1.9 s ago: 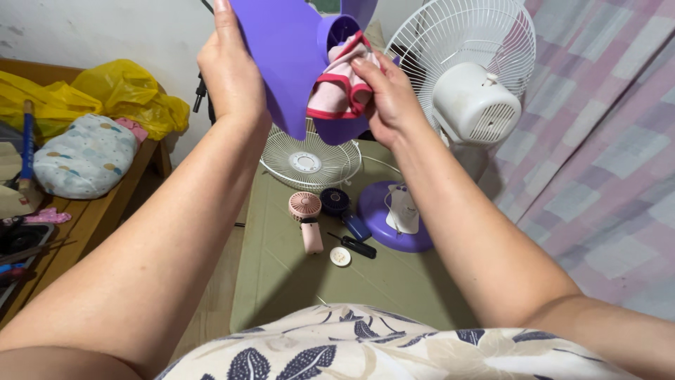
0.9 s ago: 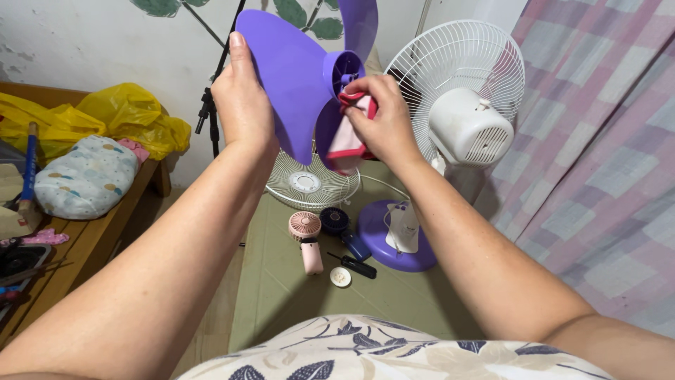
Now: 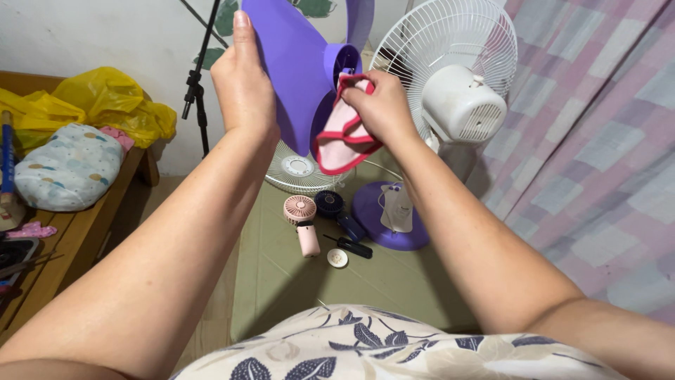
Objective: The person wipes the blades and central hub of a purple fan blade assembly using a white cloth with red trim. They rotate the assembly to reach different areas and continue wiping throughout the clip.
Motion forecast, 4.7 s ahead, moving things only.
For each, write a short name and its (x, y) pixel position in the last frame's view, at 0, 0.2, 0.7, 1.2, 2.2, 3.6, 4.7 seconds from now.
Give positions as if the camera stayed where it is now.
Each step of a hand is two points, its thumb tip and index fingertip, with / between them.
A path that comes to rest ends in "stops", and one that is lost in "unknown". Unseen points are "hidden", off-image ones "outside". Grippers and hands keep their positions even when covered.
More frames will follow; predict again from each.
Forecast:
white cloth with red trim: (344, 129) (345, 121) (346, 126) (346, 118) (341, 131) (347, 108) (362, 101)
left hand: (236, 15)/(276, 51) (229, 17)/(275, 42) (224, 18)/(269, 48) (233, 14)/(275, 46) (258, 17)/(280, 66) (214, 11)/(258, 43) (227, 13)/(274, 35)
right hand: (346, 92)/(349, 84) (351, 83)/(347, 81) (342, 111)/(344, 79) (350, 91)/(359, 72) (342, 103)/(344, 101) (359, 74)/(346, 77) (365, 66)/(363, 73)

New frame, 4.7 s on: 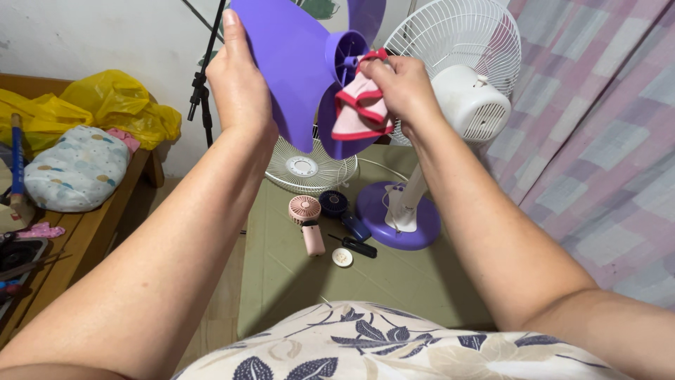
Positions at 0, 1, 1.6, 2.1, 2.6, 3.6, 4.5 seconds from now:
purple fan blade assembly: (342, 57) (336, 71) (334, 63) (327, 51) (321, 37) (337, 64) (344, 84)
white cloth with red trim: (362, 101) (358, 117) (356, 113) (348, 103) (343, 93) (367, 94) (400, 56)
left hand: (225, 14)/(273, 36) (229, 15)/(273, 43) (217, 12)/(264, 30) (196, 1)/(247, 24) outside/(232, 18) (216, 24)/(262, 43) (223, 34)/(265, 48)
right hand: (365, 66)/(362, 73) (358, 84)/(363, 68) (355, 81)/(356, 73) (348, 70)/(358, 62) (347, 61)/(353, 45) (365, 61)/(375, 50) (423, 18)/(412, 12)

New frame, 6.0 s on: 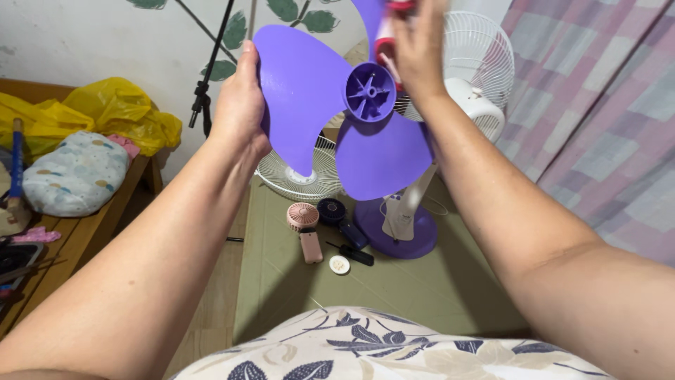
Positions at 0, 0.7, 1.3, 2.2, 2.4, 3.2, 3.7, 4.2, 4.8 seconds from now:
purple fan blade assembly: (367, 93) (370, 93) (337, 106) (326, 89) (330, 76) (328, 62) (317, 58) (316, 82) (323, 101)
white cloth with red trim: (390, 38) (351, 4) (316, 51) (324, 86) (310, 109) (358, 116) (388, 119) (377, 120) (335, 134)
left hand: (243, 44)/(279, 55) (261, 29)/(296, 44) (275, 27)/(301, 66) (258, 34)/(292, 67) (240, 32)/(282, 57) (205, 67)/(243, 66) (197, 72)/(234, 68) (263, 80)/(239, 94) (252, 59)/(275, 103)
right hand: (398, 19)/outside (357, 19)/outside (318, 15)/outside (329, 55)/(339, 33) (318, 90)/(327, 62) (360, 107)/(366, 79) (399, 96)/(415, 74) (361, 91)/(378, 69) (345, 150)/(331, 129)

